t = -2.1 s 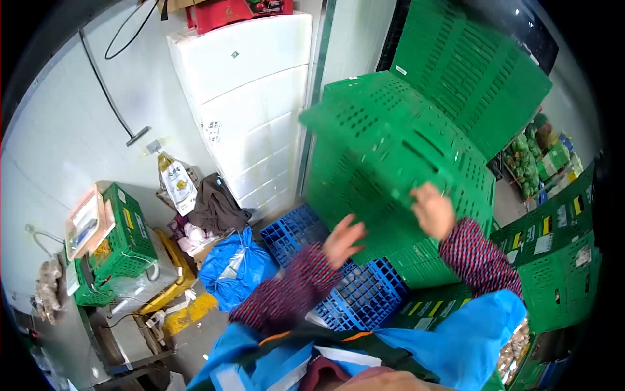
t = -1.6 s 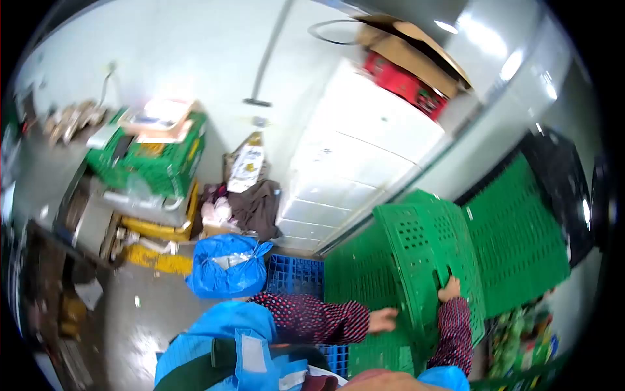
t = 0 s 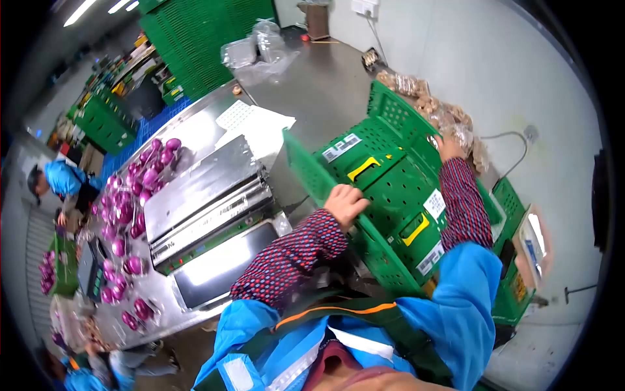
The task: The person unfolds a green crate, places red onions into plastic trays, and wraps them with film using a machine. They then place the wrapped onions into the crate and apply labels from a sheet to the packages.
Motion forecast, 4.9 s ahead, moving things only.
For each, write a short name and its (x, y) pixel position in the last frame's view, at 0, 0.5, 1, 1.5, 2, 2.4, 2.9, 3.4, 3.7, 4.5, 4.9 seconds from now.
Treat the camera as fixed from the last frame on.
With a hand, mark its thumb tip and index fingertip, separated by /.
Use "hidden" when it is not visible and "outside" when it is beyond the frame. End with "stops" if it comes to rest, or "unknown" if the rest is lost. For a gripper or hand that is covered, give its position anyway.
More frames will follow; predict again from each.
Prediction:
green folding crate: (391, 200) (399, 194) (412, 192) (367, 170) (336, 175) stops
clear tray with one red onion: (143, 309) (143, 309) (143, 309) (143, 309) (136, 309) (162, 307) (150, 304) (144, 212) (167, 194) stops
clear cling film: hidden hidden hidden hidden hidden hidden hidden (248, 220) (248, 220) (204, 178) (239, 195)
left hand: (358, 211)/(366, 203) (356, 195)/(371, 189) (346, 162)/(347, 157) (266, 152)/(269, 141) (131, 301)/(126, 302) (159, 320)/(159, 322) (139, 312)/(139, 310) (132, 227)/(132, 222) (160, 225)/(154, 219) (91, 197)/(96, 185) (165, 187)/(175, 184)
right hand: (437, 137)/(443, 140) (399, 213)/(401, 207) (458, 248)/(465, 254) (361, 224)/(349, 189) (162, 245)/(155, 241) (134, 303)/(139, 296) (151, 297)/(154, 290) (164, 195)/(166, 184) (208, 167)/(215, 159) (174, 116)/(167, 120) (187, 164)/(189, 168)

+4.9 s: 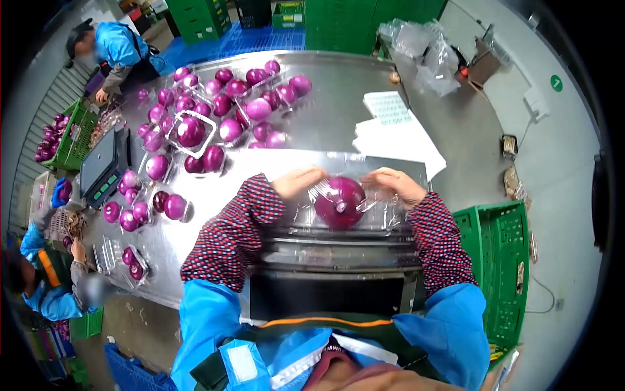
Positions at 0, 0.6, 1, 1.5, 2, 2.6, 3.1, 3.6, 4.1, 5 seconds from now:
green folding crate: (493, 274) (493, 274) (493, 274) (493, 274) (488, 281) (491, 272) (487, 255) (487, 270) stops
clear tray with one red onion: (341, 202) (324, 315) (329, 318) (321, 349) (522, 320) (501, 261) (484, 215) stops
clear tray with two red onions: (133, 264) (133, 264) (133, 264) (133, 264) (133, 264) (133, 264) (133, 264) (175, 250) (170, 262) (341, 206)
clear cling film: (352, 200) (342, 282) (336, 292) (325, 345) hidden hidden hidden hidden hidden (360, 234)
left hand: (316, 170)/(326, 171) (291, 313)/(298, 301) (267, 300)/(274, 307) (299, 329)/(308, 325) (469, 337)/(496, 319) (487, 284)/(490, 284) (482, 293)/(486, 291) (187, 264)/(174, 264) (171, 284)/(168, 277) (283, 229)/(274, 216)
right hand: (379, 174)/(367, 173) (368, 309)/(361, 292) (403, 306)/(397, 317) (369, 337)/(351, 332) (546, 323)/(540, 306) (521, 263)/(511, 259) (500, 220)/(491, 222) (515, 221)/(511, 219) (171, 245)/(172, 237) (401, 237)/(409, 234)

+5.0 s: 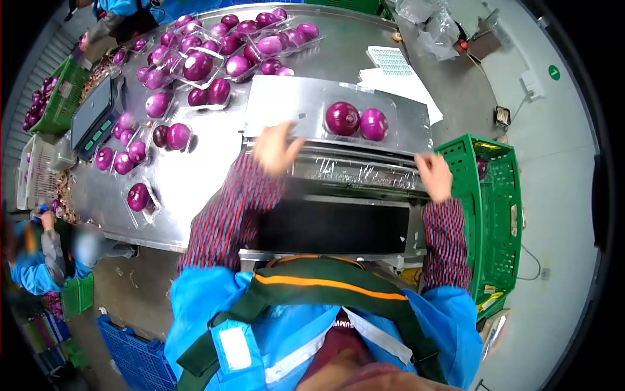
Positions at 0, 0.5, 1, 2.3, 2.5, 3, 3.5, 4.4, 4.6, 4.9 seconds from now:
clear tray with two red onions: (357, 121) (357, 121) (359, 114) (328, 260) (328, 260) (453, 237) (484, 212) hidden hidden hidden
clear tray with one red onion: (140, 197) (140, 197) (140, 197) (140, 197) (140, 197) (140, 197) (140, 197) (138, 200) (135, 201) (125, 182)
clear cling film: (361, 173) (359, 202) (353, 117) hidden hidden hidden hidden hidden hidden hidden
left hand: (303, 138)/(292, 127) (272, 197)/(264, 215) (329, 83)/(332, 91) (286, 253)/(294, 261) (302, 260)/(310, 265) (432, 201)/(438, 205) (427, 190)/(434, 183) (138, 220)/(134, 220) (141, 221)/(138, 217) (128, 211)/(122, 208)
right hand: (412, 157)/(418, 157) (439, 216)/(445, 227) (377, 93)/(369, 93) (376, 208)/(370, 213) (369, 209)/(363, 213) (488, 235)/(469, 221) (502, 213)/(492, 209) (376, 89)/(373, 89) (307, 85)/(305, 84) (169, 136)/(167, 128)

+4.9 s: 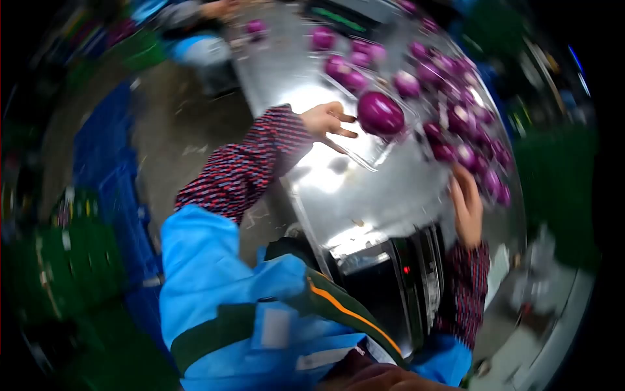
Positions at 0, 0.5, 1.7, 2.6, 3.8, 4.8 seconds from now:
clear tray with one red onion: (377, 117) (478, 277) (480, 296) (404, 335) (402, 370) outside
clear cling film: hidden (435, 306) (488, 289) (400, 323) hidden hidden
left hand: (345, 131)/(341, 119) (482, 248)/(483, 239) (509, 258)/(505, 252) (402, 308)/(399, 304) (416, 344)/(424, 337) (416, 381)/(424, 380)
right hand: (458, 187)/(457, 172) (479, 297)/(479, 298) (509, 305)/(510, 298) (419, 350)/(420, 337) (405, 353)/(403, 341) outside

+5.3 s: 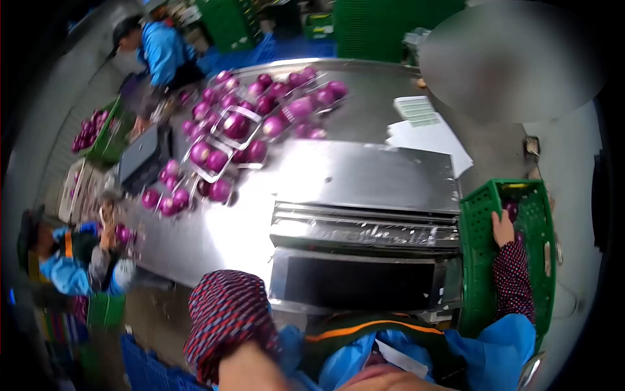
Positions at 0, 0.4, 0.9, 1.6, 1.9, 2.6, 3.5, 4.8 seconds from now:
green folding crate: (508, 259) (495, 246) (492, 226) (513, 262) stops
clear tray with two large red onions: (208, 156) (208, 156) (205, 157) (294, 151) (363, 179) (384, 181) (384, 181) (387, 218)
left hand: outside (225, 240)/(218, 228) (204, 168)/(202, 173) (268, 153)/(273, 150) (325, 163)/(324, 154) (331, 226)/(319, 226) (329, 223)/(329, 220) (352, 199)/(347, 199)
right hand: (497, 214)/(502, 211) (497, 211)/(507, 208) (500, 212)/(511, 213) (353, 128)/(349, 125) (406, 184)/(402, 179) (419, 235)/(426, 238) (464, 248)/(469, 264) (428, 186)/(409, 193)

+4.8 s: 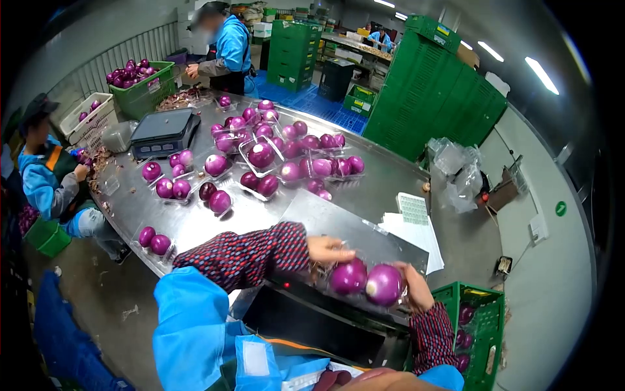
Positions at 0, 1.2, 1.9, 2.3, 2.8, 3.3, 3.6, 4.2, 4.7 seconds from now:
green folding crate: (472, 332) (472, 332) (472, 332) (472, 332) (472, 332) (474, 325) (476, 321) (472, 317) (449, 321)
clear tray with two large red onions: (366, 281) (315, 375) (481, 383) outside hidden hidden hidden hidden hidden
clear cling film: (361, 283) (317, 367) hidden hidden hidden hidden hidden hidden hidden
left hand: (350, 253)/(341, 254) (290, 344)/(298, 345) (401, 372)/(412, 369) (349, 357)/(355, 357) (354, 354)/(353, 351) (340, 349)/(340, 348) (294, 134)/(296, 118) (162, 302)/(153, 294) (196, 336)/(181, 328)
right hand: (408, 265)/(390, 267) (347, 371)/(330, 367) (502, 377)/(498, 367) (463, 378)/(462, 381) (467, 310)/(469, 295) (450, 299)/(460, 288) (451, 302)/(460, 291) (453, 300)/(458, 289) (450, 297)/(459, 287)

